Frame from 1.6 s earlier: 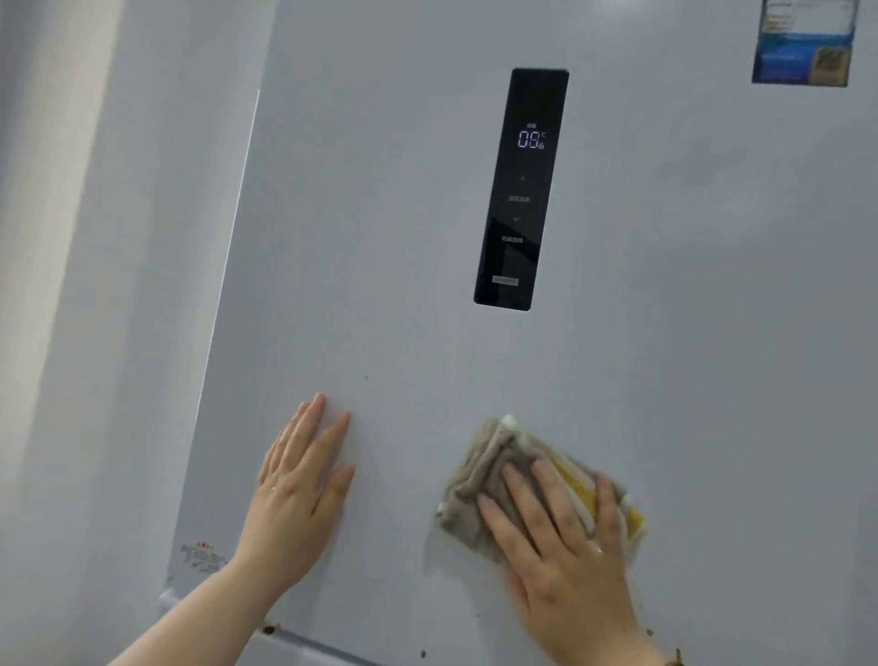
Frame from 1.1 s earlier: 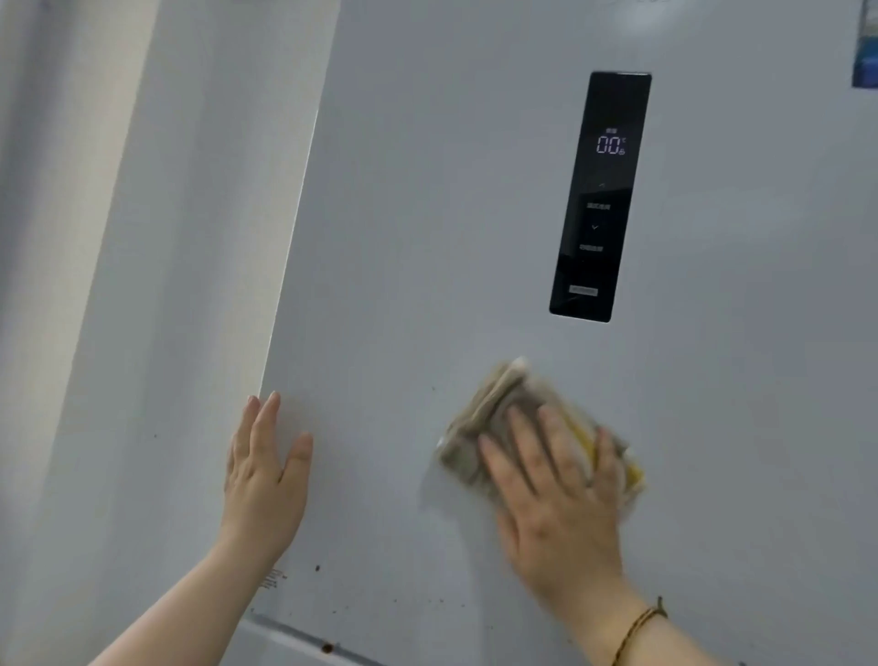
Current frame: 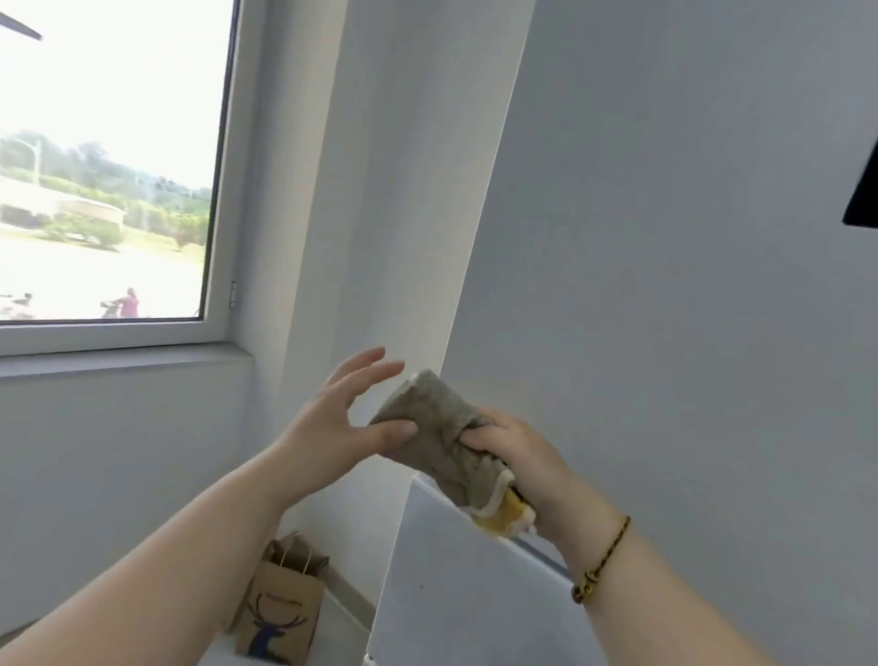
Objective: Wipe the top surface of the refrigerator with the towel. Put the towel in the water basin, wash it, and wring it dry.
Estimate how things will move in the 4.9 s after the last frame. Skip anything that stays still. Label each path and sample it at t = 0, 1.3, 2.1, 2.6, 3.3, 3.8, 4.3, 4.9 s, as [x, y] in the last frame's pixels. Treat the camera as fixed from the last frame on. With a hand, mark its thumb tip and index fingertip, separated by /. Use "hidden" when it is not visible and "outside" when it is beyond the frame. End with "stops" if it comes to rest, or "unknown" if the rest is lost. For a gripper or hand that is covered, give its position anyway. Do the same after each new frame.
gray and yellow towel: [453, 448] outside outside outside outside outside outside outside
left hand: [423, 419]/[417, 357] outside outside outside outside outside outside outside
right hand: [440, 436]/[429, 425] outside outside outside outside outside outside outside

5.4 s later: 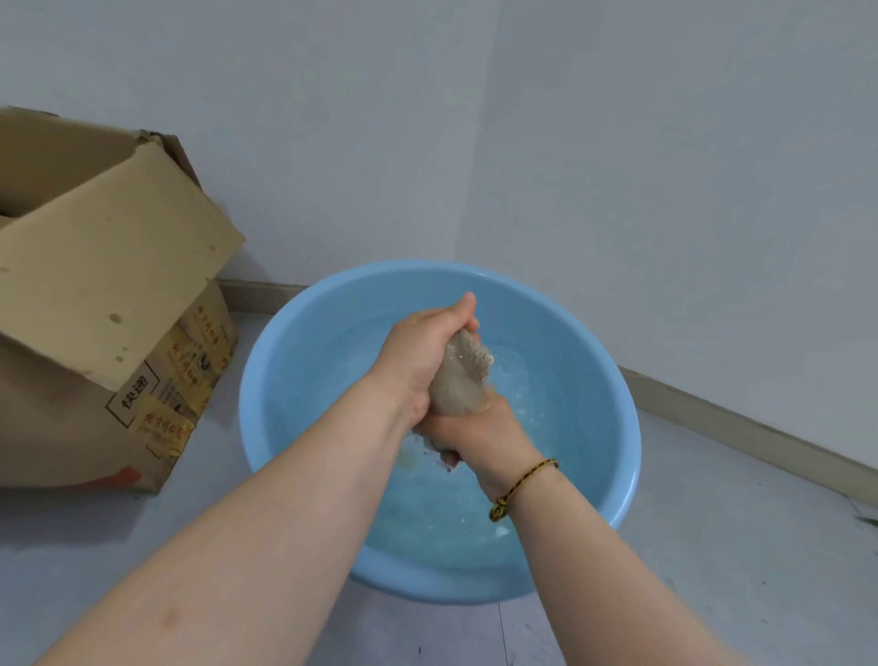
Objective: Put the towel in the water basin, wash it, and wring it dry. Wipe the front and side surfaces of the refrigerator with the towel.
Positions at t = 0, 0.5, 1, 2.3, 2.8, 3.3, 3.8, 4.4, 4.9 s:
gray and yellow towel: [460, 378] [438, 399] [463, 434] hidden hidden hidden hidden hidden hidden
left hand: [473, 298]/[474, 329] [448, 326]/[467, 336] [442, 432]/[449, 405] unknown
right hand: [408, 424]/[428, 413] [454, 427]/[462, 408] [472, 444]/[467, 413] unknown

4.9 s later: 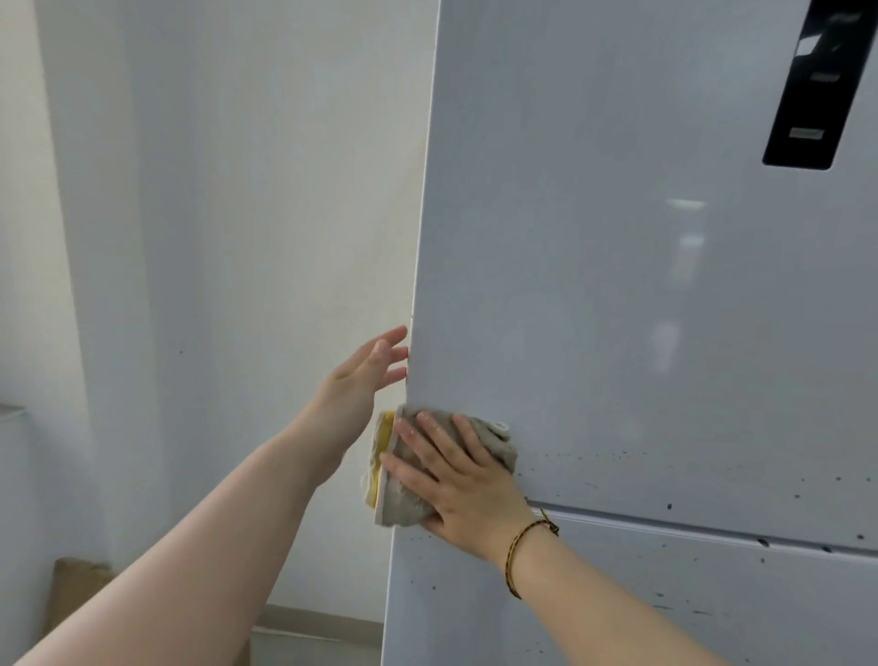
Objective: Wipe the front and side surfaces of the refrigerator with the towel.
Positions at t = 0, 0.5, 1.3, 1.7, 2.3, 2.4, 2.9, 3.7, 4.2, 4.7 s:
gray and yellow towel: [436, 464] [519, 425] [589, 487] [749, 394] [861, 366] [840, 410] outside outside outside outside
left hand: [384, 331]/[416, 320] [418, 361]/[424, 328] [507, 416]/[515, 366] [617, 463]/[565, 375] [668, 448]/[615, 390] [716, 455]/[659, 401] [706, 472]/[676, 419] [844, 436]/[821, 402] outside outside
right hand: [415, 500]/[388, 439] [469, 464]/[474, 396] [571, 497]/[538, 475] [686, 414]/[700, 358] [806, 386]/[814, 332] [775, 435]/[796, 379] outside outside outside outside

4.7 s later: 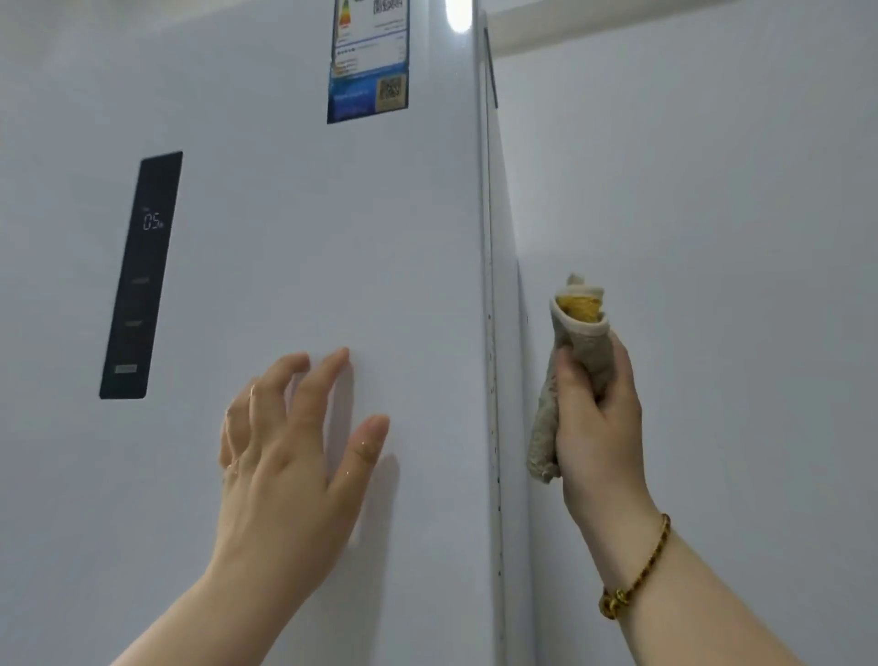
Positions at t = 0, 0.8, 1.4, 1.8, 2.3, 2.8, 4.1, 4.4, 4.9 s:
gray and yellow towel: [573, 368] [495, 63] [479, 75] [495, 210] [516, 363] [518, 402] [528, 547] [528, 569] [527, 624]
right hand: [554, 342]/[563, 302] [484, 52]/[467, 51] [473, 76]/[472, 34] [486, 210]/[482, 143] [502, 390]/[504, 307] [503, 434]/[493, 346] [508, 579]/[499, 484] [509, 610]/[504, 501] outside/[511, 535]

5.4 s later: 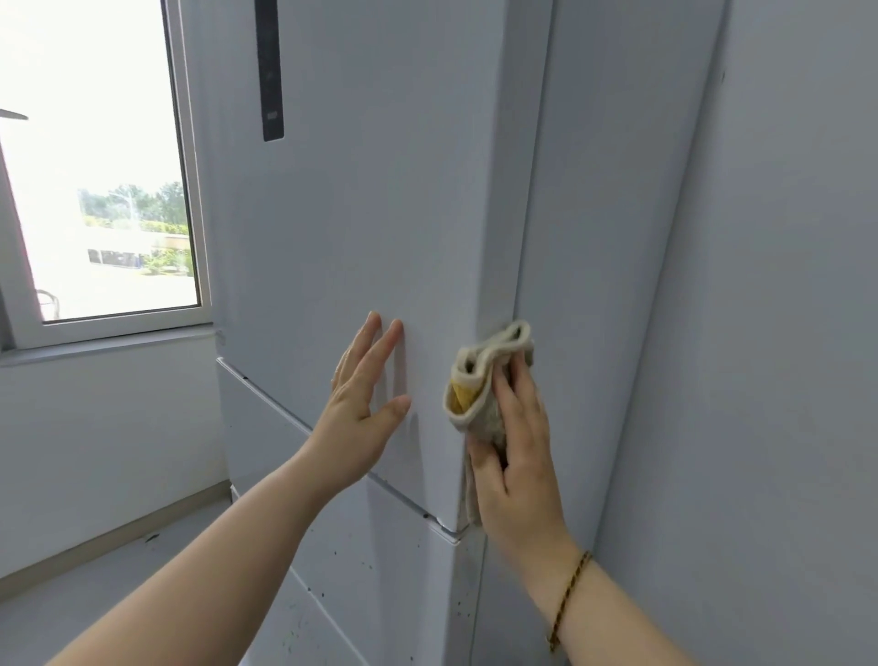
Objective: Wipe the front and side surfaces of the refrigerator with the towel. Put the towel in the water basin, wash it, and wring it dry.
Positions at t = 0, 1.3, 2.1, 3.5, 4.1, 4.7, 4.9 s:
gray and yellow towel: [487, 398] [448, 240] [401, 312] [207, 336] [261, 398] [162, 413] [116, 408]
left hand: [409, 396]/[404, 319] [335, 388]/[328, 341] [272, 343]/[253, 302] [135, 317]/[157, 312] [192, 338]/[222, 340] [126, 348]/[165, 337] [138, 367]/[128, 363]
right hand: [463, 423]/[488, 348] [399, 280]/[401, 231] [361, 342]/[359, 296] [187, 346]/[197, 339] [248, 416]/[243, 388] [180, 393]/[157, 381] [113, 379]/[113, 380]

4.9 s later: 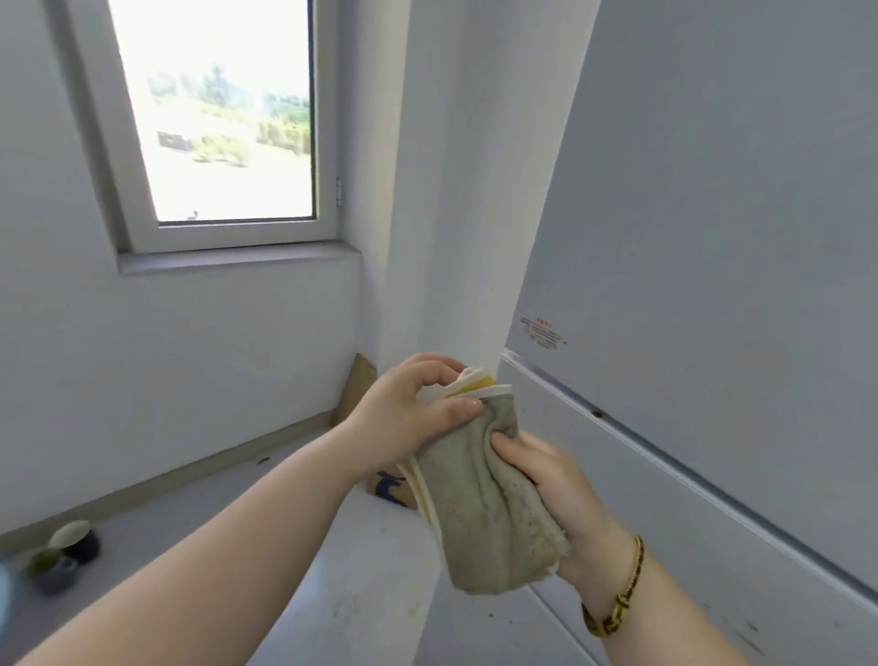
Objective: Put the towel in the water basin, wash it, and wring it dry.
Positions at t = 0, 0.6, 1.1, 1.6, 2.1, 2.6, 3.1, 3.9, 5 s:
gray and yellow towel: [480, 488] [76, 479] outside outside outside outside outside outside outside
left hand: [487, 401]/[478, 395] outside outside outside outside outside outside outside outside
right hand: [468, 430]/[450, 422] [121, 447]/[93, 452] outside outside outside outside outside outside outside

